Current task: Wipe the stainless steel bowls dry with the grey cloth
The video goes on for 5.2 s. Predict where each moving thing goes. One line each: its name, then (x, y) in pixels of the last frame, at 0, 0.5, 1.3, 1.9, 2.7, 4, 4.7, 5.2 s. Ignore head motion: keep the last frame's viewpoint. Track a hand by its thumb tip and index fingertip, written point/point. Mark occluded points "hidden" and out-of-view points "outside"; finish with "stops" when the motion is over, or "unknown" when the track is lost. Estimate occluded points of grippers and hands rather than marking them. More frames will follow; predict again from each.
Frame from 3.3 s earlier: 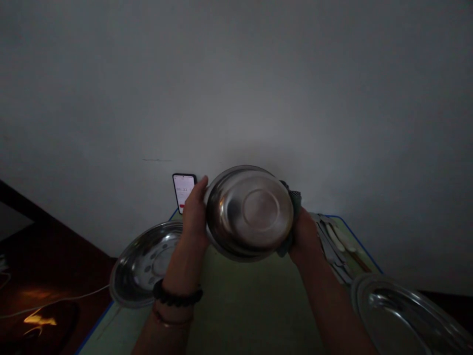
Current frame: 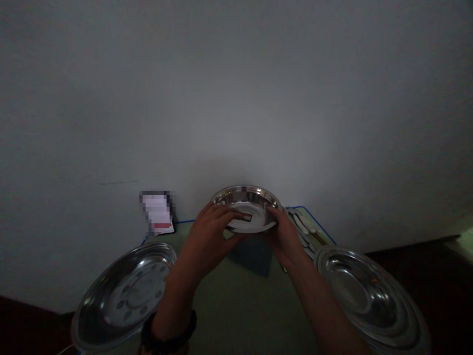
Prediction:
steel bowl with label: (246, 210) (279, 209) (276, 236) (290, 251) (366, 300) hidden hidden hidden
nested stack of steel bowls: (362, 294) (362, 294) (354, 288) (330, 265) (365, 297) (343, 282) stops
steel bowl with patterned base: (127, 295) (127, 295) (127, 295) (127, 295) (127, 295) (127, 295) (139, 295) (138, 292)
left hand: (247, 233)/(248, 217) (250, 209)/(243, 193) (262, 225)/(263, 219) (276, 225)/(279, 224) (337, 275)/(326, 252) (179, 293)/(177, 286) (183, 283)/(170, 277) (182, 283)/(168, 293)
right hand: (266, 207)/(266, 203) (298, 216)/(305, 203) (359, 266)/(356, 260) (344, 239)/(336, 231) (376, 269)/(355, 247) (230, 274)/(228, 260) (231, 273)/(230, 257) (231, 273)/(228, 256)

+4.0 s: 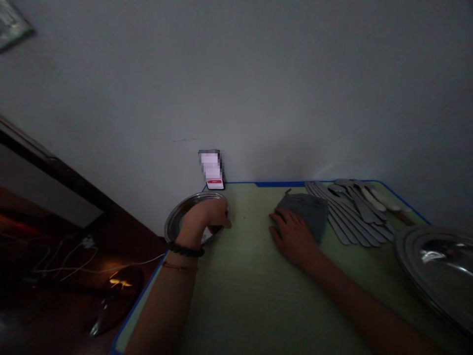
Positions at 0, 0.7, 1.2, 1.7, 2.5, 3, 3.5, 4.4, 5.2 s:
grey cloth: (305, 213) (305, 213) (305, 213) (301, 211) (307, 197) (282, 174) (276, 184) (267, 198) (275, 199)
steel bowl with patterned base: (194, 216) (198, 218) (197, 215) (214, 197) (269, 208) (268, 210) (271, 205) (274, 204) (268, 202)
left hand: (226, 228)/(225, 221) (230, 221)/(219, 215) (230, 221)/(218, 225) (229, 203)/(226, 204) (288, 236)/(283, 232) (260, 218)/(264, 202) (254, 214)/(243, 190) (251, 196)/(262, 194) (251, 196)/(254, 192)
right hand: (272, 227)/(270, 216) (272, 226)/(271, 214) (273, 227)/(270, 212) (283, 217)/(279, 214) (314, 199)/(309, 197) (284, 188)/(277, 184) unknown

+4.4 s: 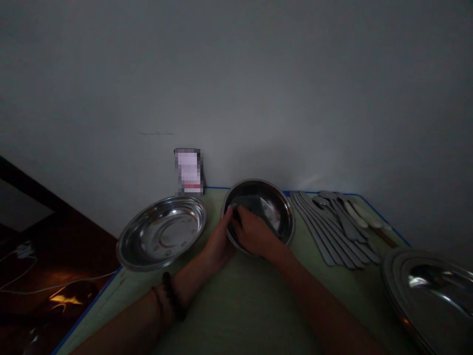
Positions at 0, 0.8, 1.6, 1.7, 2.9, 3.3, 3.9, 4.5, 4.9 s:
left hand: (232, 207)/(245, 205) (232, 208)/(237, 202) (230, 207)/(241, 204) (228, 205)/(241, 203) (225, 206)/(239, 204) (226, 206)/(238, 206) (226, 206)/(235, 202) (227, 206)/(241, 207) (226, 207)/(239, 207)
right hand: (232, 218)/(232, 218) (254, 209)/(255, 212) (242, 229)/(243, 219) (241, 229)/(243, 221) (240, 223)/(246, 224) (241, 222)/(247, 223) (241, 219)/(248, 221) (247, 222)/(246, 214) (247, 224)/(240, 210)

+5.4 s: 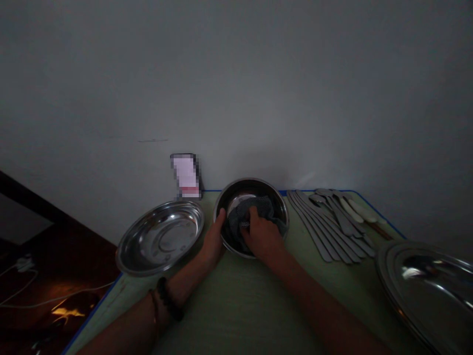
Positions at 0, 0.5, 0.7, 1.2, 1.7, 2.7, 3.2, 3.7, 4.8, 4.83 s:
grey cloth: (250, 214) (250, 215) (249, 213) (250, 213) (251, 214) (265, 228) (256, 207) (249, 224) (246, 211) (246, 210)
steel bowl with patterned base: (251, 217) (250, 217) (250, 216) (250, 216) (251, 217) (260, 225) (257, 217) (256, 217) (252, 212) (252, 212)
left hand: (224, 209)/(238, 210) (224, 209)/(233, 211) (224, 209)/(235, 210) (224, 209)/(236, 211) (224, 210)/(237, 211) (230, 212)/(232, 200) (235, 218)/(241, 209) (226, 209)/(222, 195) (227, 212)/(224, 201) (228, 212)/(224, 201)
right hand: (246, 227)/(247, 217) (246, 219)/(247, 213) (240, 222)/(244, 224) (238, 223)/(242, 228) (239, 226)/(243, 229) (259, 240)/(259, 244) (239, 216)/(239, 220) (241, 235)/(242, 242) (246, 229)/(239, 205) (246, 231)/(238, 206)

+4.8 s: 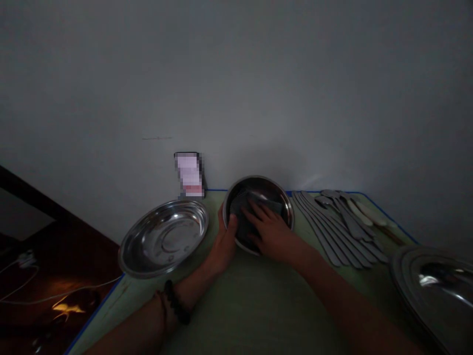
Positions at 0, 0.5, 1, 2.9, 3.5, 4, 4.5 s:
grey cloth: (251, 212) (255, 205) (260, 204) (250, 207) stops
left hand: (234, 214)/(229, 202) (242, 218)/(231, 200) (240, 216)/(231, 198) (235, 217)/(234, 211) (235, 215)/(231, 205) (237, 215)/(219, 196) (233, 213)/(229, 204)
right hand: (251, 233)/(243, 207) (249, 220)/(252, 196) (250, 218)/(260, 197) (249, 224)/(244, 202) (249, 221)/(243, 199) stops

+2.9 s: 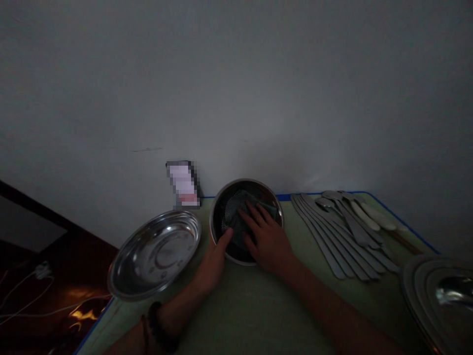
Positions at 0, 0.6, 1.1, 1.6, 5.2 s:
grey cloth: (245, 215) (244, 211) (248, 210) (245, 211) (245, 256)
left hand: (229, 227)/(230, 218) (229, 226)/(226, 212) (230, 225)/(213, 204) (226, 223)/(224, 211) (217, 222)/(226, 223)
right hand: (245, 233)/(240, 210) (245, 230)/(238, 207) (247, 227)/(243, 202) (246, 228)/(241, 205) (239, 271)/(232, 249)

